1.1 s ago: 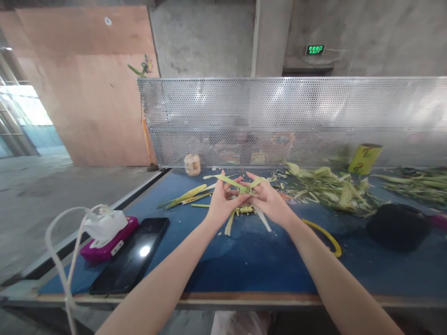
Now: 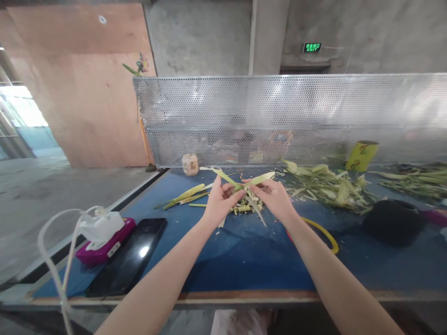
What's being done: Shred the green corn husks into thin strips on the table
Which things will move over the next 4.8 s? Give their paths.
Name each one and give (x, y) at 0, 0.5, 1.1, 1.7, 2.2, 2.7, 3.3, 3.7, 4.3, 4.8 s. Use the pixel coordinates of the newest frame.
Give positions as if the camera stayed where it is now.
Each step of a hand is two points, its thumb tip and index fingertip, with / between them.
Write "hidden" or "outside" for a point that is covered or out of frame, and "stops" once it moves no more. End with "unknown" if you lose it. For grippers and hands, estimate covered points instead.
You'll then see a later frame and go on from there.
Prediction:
knotted green corn husk strips: (244, 189) (247, 191) (233, 188) (242, 187) (245, 189) stops
left hand: (244, 192)/(227, 168) (249, 193)/(230, 169) (237, 187)/(224, 183) (244, 195)/(213, 167) (243, 195)/(212, 172) (246, 195)/(219, 179) (236, 184)/(213, 168) (244, 194)/(224, 173) (250, 201)/(240, 183) (249, 194)/(237, 178)
right hand: (250, 187)/(243, 183) (253, 181)/(249, 185) (242, 196)/(244, 210) (242, 193)/(239, 177) (241, 194)/(239, 193) (246, 189)/(246, 192) (243, 189)/(245, 196) (248, 186)/(247, 191) (251, 183)/(246, 188) (249, 185)/(243, 182)

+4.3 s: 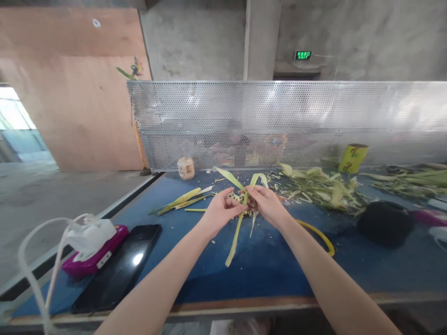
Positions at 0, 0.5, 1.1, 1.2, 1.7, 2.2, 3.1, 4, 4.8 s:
knotted green corn husk strips: (246, 195) (244, 193) (246, 199) (245, 198) (239, 195) (236, 196) (243, 194) (238, 192) (237, 191)
left hand: (248, 205)/(237, 187) (247, 199)/(234, 182) (250, 203)/(240, 186) (245, 197)/(234, 182) (240, 193)/(210, 174) (237, 192)/(205, 172) (245, 205)/(229, 184) (241, 198)/(218, 170) (239, 194)/(230, 178)
right hand: (249, 187)/(244, 192) (247, 189)/(241, 186) (248, 189)/(248, 196) (249, 188)/(246, 194) (240, 194)/(240, 196) (237, 198)/(236, 206) (246, 191)/(244, 190) (243, 197)/(242, 187) (244, 203)/(238, 185)

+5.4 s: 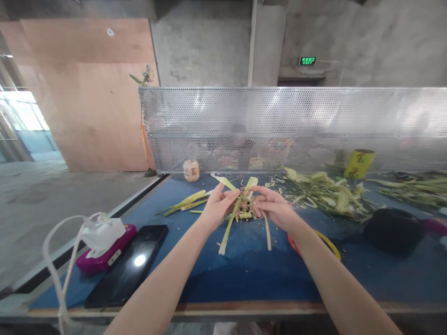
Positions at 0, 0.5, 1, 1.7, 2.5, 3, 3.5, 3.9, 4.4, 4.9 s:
left hand: (242, 193)/(236, 190) (248, 200)/(239, 184) (253, 204)/(238, 181) (245, 195)/(225, 177) (241, 191)/(226, 176) (248, 199)/(233, 183) (236, 194)/(218, 183) (239, 196)/(225, 185) (243, 198)/(226, 180) (238, 196)/(220, 179)
right hand: (254, 204)/(247, 192) (254, 192)/(251, 196) (251, 196)/(246, 197) (243, 201)/(244, 206) (249, 194)/(246, 195) (251, 193)/(256, 192) (242, 212)/(234, 209) (243, 205)/(239, 204) (246, 199)/(248, 196) (245, 204)/(243, 203)

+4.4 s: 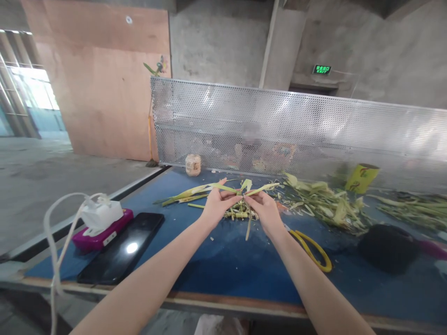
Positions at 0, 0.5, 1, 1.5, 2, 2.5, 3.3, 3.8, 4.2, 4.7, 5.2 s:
knotted green corn husk strips: (242, 194) (238, 193) (240, 195) (241, 198) (241, 196) (239, 198) (246, 203) (242, 200) (241, 201) stops
left hand: (241, 197)/(226, 178) (236, 194)/(220, 176) (241, 201)/(225, 177) (244, 205)/(228, 178) (241, 202)/(232, 183) (245, 208)/(241, 187) (249, 203)/(243, 184) (239, 203)/(227, 185) (240, 203)/(229, 185) (242, 204)/(235, 188) (243, 204)/(237, 190)
right hand: (244, 198)/(246, 196) (242, 204)/(240, 202) (244, 202)/(242, 204) (245, 199)/(253, 200) (251, 195)/(252, 197) (245, 200)/(239, 200) (251, 198)/(250, 198) (248, 203)/(248, 203) (246, 207)/(244, 207) (245, 209)/(242, 211) (247, 208)/(247, 212)

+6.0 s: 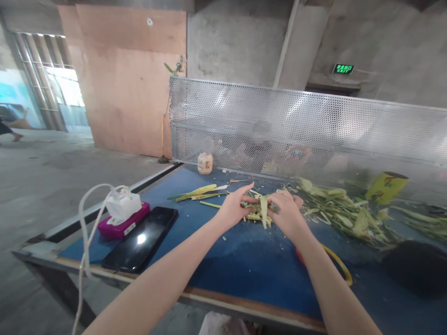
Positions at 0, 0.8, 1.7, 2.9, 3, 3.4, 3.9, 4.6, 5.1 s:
knotted green corn husk strips: (263, 205) (265, 205) (263, 201) (278, 190) (279, 190) (274, 192) (276, 199) (262, 202) (258, 202)
left hand: (253, 210)/(253, 184) (253, 211)/(258, 184) (256, 206)/(252, 178) (259, 204)/(232, 174) (259, 206)/(229, 177) (261, 201)/(241, 182) (266, 215)/(252, 188) (256, 192)/(236, 177) (253, 190)/(232, 166)
right hand: (267, 206)/(266, 211) (266, 207)/(266, 212) (264, 203)/(264, 201) (275, 191)/(279, 190) (274, 192)/(278, 191) (268, 196)/(271, 194) (275, 192)/(279, 192) (268, 194)/(265, 202) (257, 204)/(259, 206)

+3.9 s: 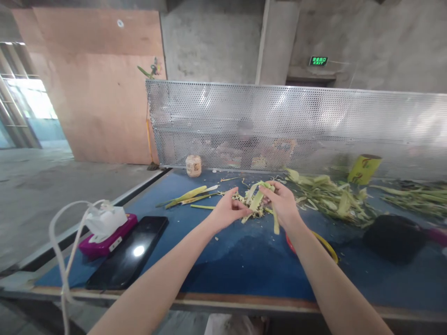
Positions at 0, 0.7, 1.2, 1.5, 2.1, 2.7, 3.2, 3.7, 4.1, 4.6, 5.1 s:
knotted green corn husk strips: (261, 194) (248, 199) (243, 199) (242, 200) (250, 196) (244, 196) (244, 197) (239, 196) (232, 195) (246, 196) (248, 199)
left hand: (253, 211)/(239, 186) (241, 190)/(222, 177) (237, 188)/(216, 167) (232, 183)/(214, 166) (249, 205)/(222, 183) (246, 198)/(219, 170) (248, 202)/(225, 173) (241, 195)/(218, 169) (234, 185)/(216, 171) (247, 199)/(225, 174) (249, 204)/(233, 177)
right hand: (259, 187)/(264, 187) (252, 191)/(251, 199) (243, 202)/(246, 203) (242, 199)/(244, 204) (248, 195)/(251, 190) (249, 192)/(247, 187) (246, 202)/(244, 185) (250, 203)/(245, 187) (249, 204)/(247, 197) (248, 195)/(245, 199) (252, 191)/(253, 200)

